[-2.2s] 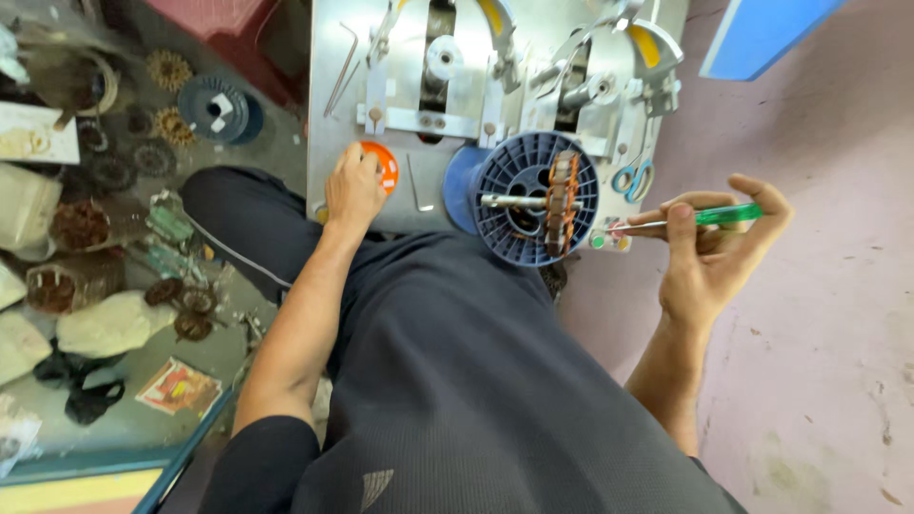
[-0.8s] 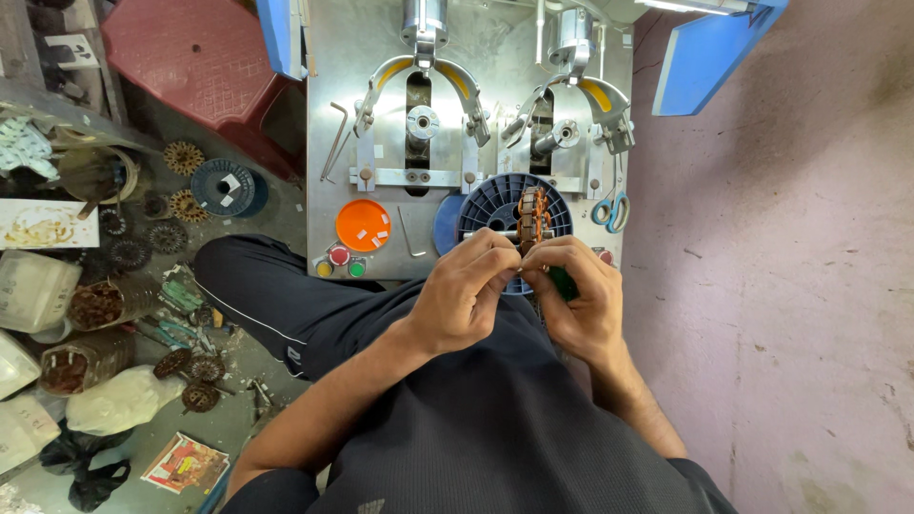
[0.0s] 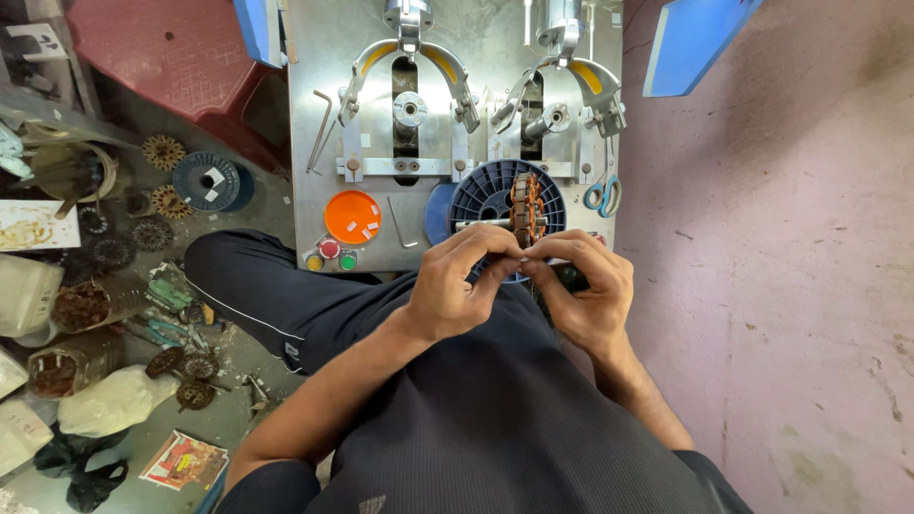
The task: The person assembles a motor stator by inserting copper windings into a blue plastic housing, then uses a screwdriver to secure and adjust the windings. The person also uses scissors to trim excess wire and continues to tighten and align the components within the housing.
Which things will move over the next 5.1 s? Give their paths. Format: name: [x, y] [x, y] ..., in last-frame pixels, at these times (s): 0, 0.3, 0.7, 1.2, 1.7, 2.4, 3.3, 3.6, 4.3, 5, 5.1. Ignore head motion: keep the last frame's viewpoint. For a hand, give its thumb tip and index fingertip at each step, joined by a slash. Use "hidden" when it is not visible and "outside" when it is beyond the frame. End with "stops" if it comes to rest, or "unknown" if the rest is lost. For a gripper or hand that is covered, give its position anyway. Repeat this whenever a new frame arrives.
green-handled screwdriver: [570, 277] [577, 263] [573, 265] [570, 265] [574, 258] [573, 261] [558, 243] [581, 221] [583, 209] [578, 218] [572, 219]
copper-wound stator on a shaft: [524, 208] [524, 208] [516, 219] [524, 222] [526, 222] [529, 223] [535, 231] [538, 227] [546, 228] stops
small white insulation paper: [524, 258] [534, 235] [532, 232] [532, 230] [534, 230] [534, 231] [525, 231] [530, 230] hidden hidden hidden
left hand: [514, 261]/[514, 251] [511, 250]/[515, 219] [517, 240]/[536, 204] [519, 243]/[535, 205] [518, 243]/[534, 211] [519, 244]/[534, 211] [520, 233]/[534, 211] [521, 239]/[536, 204] [515, 257]/[537, 196] [518, 235]/[535, 193] [514, 224]/[533, 190]
right hand: [524, 260]/[531, 249] [538, 244]/[548, 233] [535, 237]/[543, 231] [533, 235]/[541, 229] [538, 233]/[547, 233] [538, 235]/[547, 232] [530, 232]/[531, 225] [538, 238]/[539, 222] [539, 235]/[545, 219] [537, 229]/[543, 211] [543, 225]/[552, 198]

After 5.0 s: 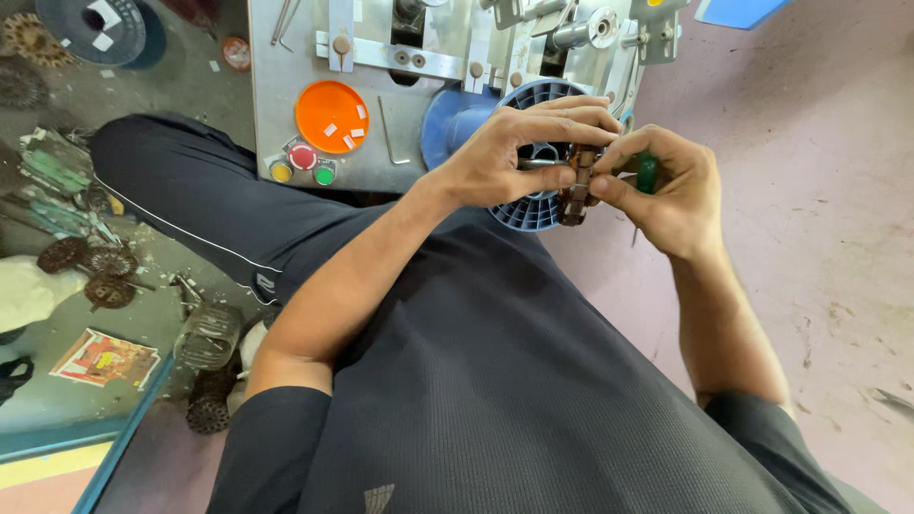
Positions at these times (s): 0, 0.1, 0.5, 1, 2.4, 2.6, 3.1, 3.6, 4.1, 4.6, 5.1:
green-handled screwdriver: [646, 178] [638, 178] [692, 183] [664, 252] [637, 188] [762, 197] [745, 264] [614, 264] [701, 296] [644, 275] [616, 272]
copper-wound stator on a shaft: [581, 171] [577, 172] [562, 171] [565, 161] [563, 172] [571, 164] stops
small white insulation paper: hidden hidden hidden hidden hidden hidden hidden [469, 161] [655, 270] [616, 257] [576, 244]
left hand: [577, 189]/[610, 141] [573, 174]/[609, 137] [574, 235]/[605, 133] [575, 208]/[607, 127] [576, 174]/[607, 140] [494, 131]/[491, 103] [358, 126]/[370, 120] [458, 163]/[451, 157] [647, 272]/[658, 266] [607, 253]/[612, 253] [568, 245]/[574, 232]
right hand: [591, 182]/[605, 163] [600, 178]/[619, 148] [703, 178]/[734, 159] [626, 217]/[726, 255] [615, 179]/[672, 179] [690, 168]/[783, 176] [705, 234]/[794, 253] [592, 249]/[583, 226] [649, 265]/[668, 257] [611, 247]/[626, 247] [570, 245]/[590, 237]

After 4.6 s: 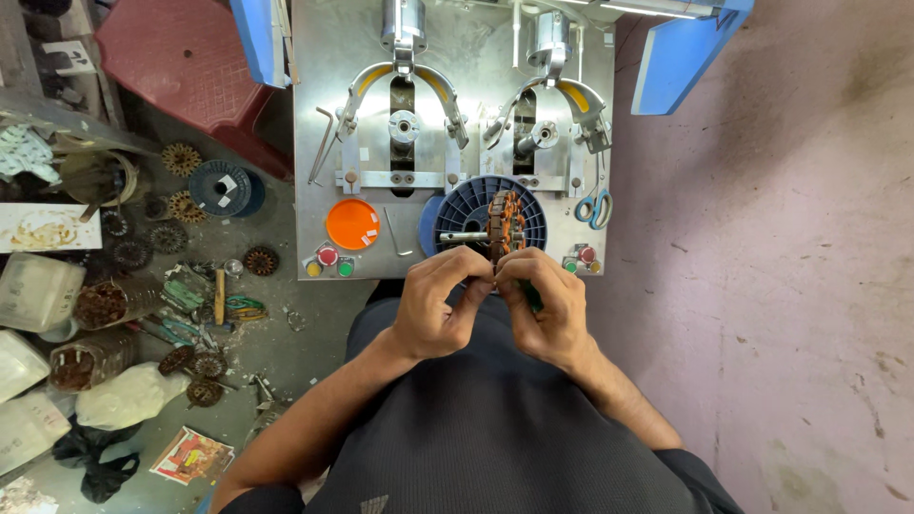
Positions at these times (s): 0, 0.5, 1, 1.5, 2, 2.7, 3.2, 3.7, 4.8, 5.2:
green-handled screwdriver: [531, 296] [501, 294] [518, 280] [508, 271] [501, 254] [544, 225] [539, 224] [530, 235] [588, 261] [567, 263]
copper-wound stator on a shaft: [506, 227] [506, 227] [502, 231] [506, 239] [508, 241] [511, 241] [502, 244] [501, 246] [488, 237] [478, 235]
small white insulation paper: [497, 281] [460, 273] [483, 242] [478, 233] [475, 232] [499, 243] hidden hidden hidden hidden
left hand: [489, 278]/[487, 275] [452, 274]/[449, 261] [458, 245]/[474, 204] [470, 247]/[481, 216] [470, 238]/[486, 210] [474, 261]/[495, 213] [469, 260]/[494, 206] [471, 242]/[496, 210] [488, 273]/[501, 191] [481, 272]/[494, 200]
right hand: [501, 275]/[505, 271] [463, 277]/[472, 266] [488, 247]/[494, 239] [484, 236]/[487, 232] [484, 238]/[479, 229] [503, 240]/[509, 231] [499, 240]/[503, 232] [492, 238]/[500, 230] [579, 255]/[616, 244] [547, 261]/[606, 246]

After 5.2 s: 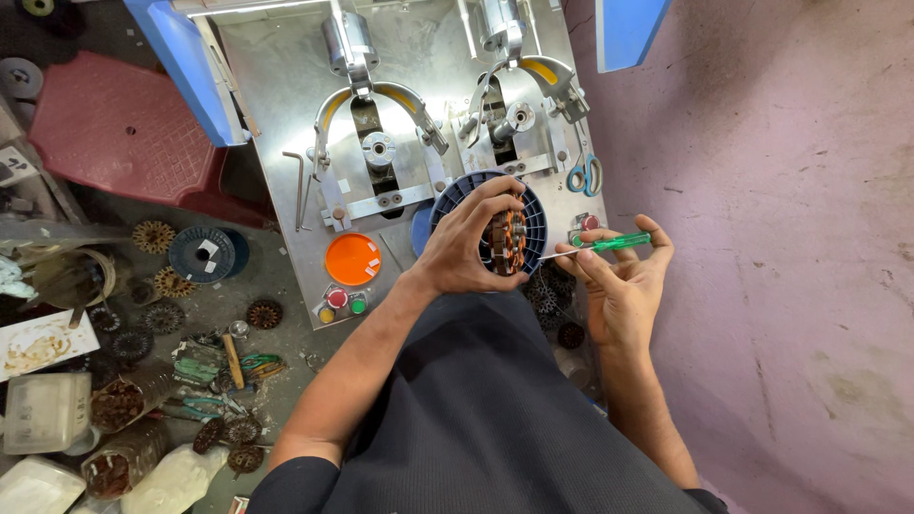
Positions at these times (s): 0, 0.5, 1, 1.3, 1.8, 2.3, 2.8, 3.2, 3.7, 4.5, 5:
green-handled screwdriver: [607, 244] [610, 245] [607, 246] [617, 250] [568, 296] [559, 257] [593, 227] [554, 246] [619, 220] [518, 271] [543, 288]
copper-wound stator on a shaft: [507, 240] [512, 233] [512, 235] [509, 235] [508, 237] [511, 239] [510, 239] [509, 239] [513, 213] stops
small white insulation paper: hidden hidden hidden hidden hidden hidden hidden hidden hidden [456, 271] [489, 268]
left hand: [524, 277]/[522, 205] [522, 283]/[527, 196] [502, 266]/[521, 199] [499, 262]/[519, 199] [505, 253]/[526, 220] [508, 258]/[527, 223] [508, 249]/[527, 223] [509, 247]/[523, 216] [373, 247]/[368, 242] [444, 278]/[435, 273] [481, 270]/[476, 261]
right hand: [588, 249]/[640, 216] [589, 249]/[645, 216] [587, 251]/[643, 217] [583, 255]/[657, 225] [541, 274]/[596, 302] [541, 257]/[573, 264] [560, 226]/[615, 202] [535, 238]/[560, 219] [590, 217]/[656, 194] [488, 272]/[478, 257] [495, 271]/[500, 257]

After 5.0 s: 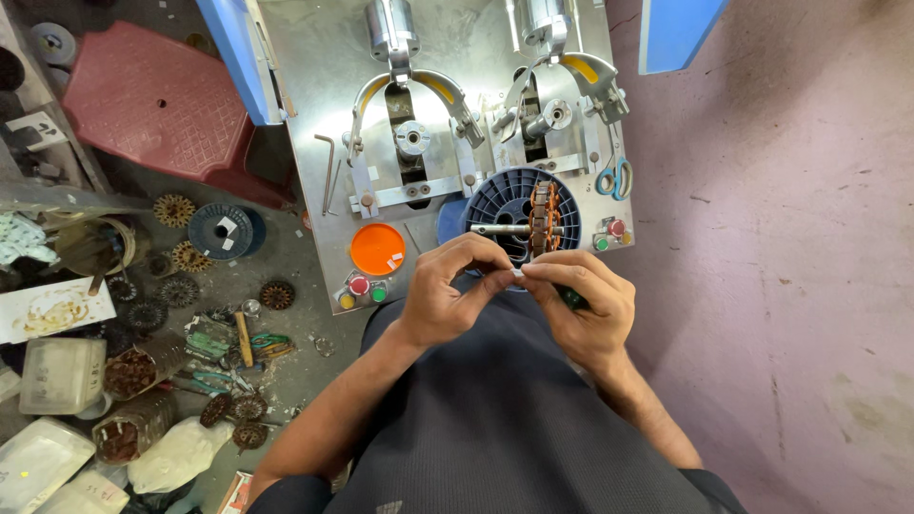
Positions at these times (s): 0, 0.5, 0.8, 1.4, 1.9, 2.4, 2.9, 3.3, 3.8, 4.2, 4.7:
green-handled screwdriver: [571, 297] [564, 296] [552, 293] [577, 295] [583, 297] [599, 293] [584, 295] [574, 288] [580, 282] [583, 261] [609, 244]
copper-wound stator on a shaft: [544, 218] [544, 218] [544, 218] [544, 218] [544, 218] [543, 243] stops
small white insulation paper: [518, 273] [513, 271] [515, 288] [532, 273] [540, 265] [557, 257] [555, 255] [551, 252] [550, 256] [552, 258] [559, 262]
left hand: [511, 274]/[506, 264] [508, 276]/[506, 271] [514, 281]/[513, 279] [527, 278]/[525, 263] [534, 275]/[536, 250] [535, 265]/[563, 227] [540, 272]/[560, 238] [541, 257]/[559, 235] [543, 261]/[561, 236] [543, 261]/[562, 234] [537, 278]/[560, 216]
right hand: [524, 276]/[531, 263] [522, 273]/[523, 266] [525, 275]/[528, 269] [537, 279]/[543, 264] [547, 270]/[556, 262] [560, 263]/[570, 255] [558, 260]/[567, 258] [559, 262]/[556, 255] [557, 262]/[558, 257] [557, 259]/[560, 250] [564, 265]/[570, 250]

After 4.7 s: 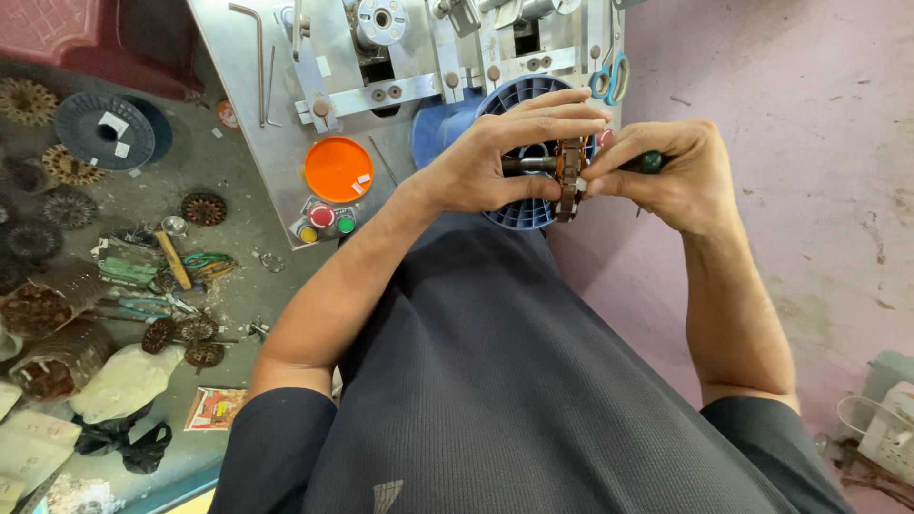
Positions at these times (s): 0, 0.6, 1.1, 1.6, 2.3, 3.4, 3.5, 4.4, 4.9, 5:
green-handled screwdriver: [646, 163] [637, 160] [681, 158] [667, 231] [642, 181] [658, 204] [721, 202] [696, 199] [590, 228] [587, 226]
copper-wound stator on a shaft: [570, 168] [565, 177] [570, 157] [581, 163] [582, 168] [588, 160] [592, 146] stops
small white insulation paper: hidden hidden hidden hidden hidden hidden hidden hidden [469, 170] [531, 211]
left hand: [558, 205]/[597, 129] [557, 206]/[595, 136] [571, 209]/[585, 84] [575, 218]/[599, 122] [559, 186]/[585, 142] [560, 169]/[584, 118] [525, 145]/[527, 93] [367, 174]/[359, 171] [446, 175]/[446, 166] [506, 206]/[509, 196]
right hand: [587, 187]/[596, 169] [579, 182]/[593, 166] [681, 149]/[715, 114] [621, 203]/[717, 225] [609, 181]/[685, 183] [613, 173]/[643, 188] [663, 170]/[724, 194] [652, 183]/[746, 153] [554, 215]/[546, 199] [531, 224]/[545, 194]

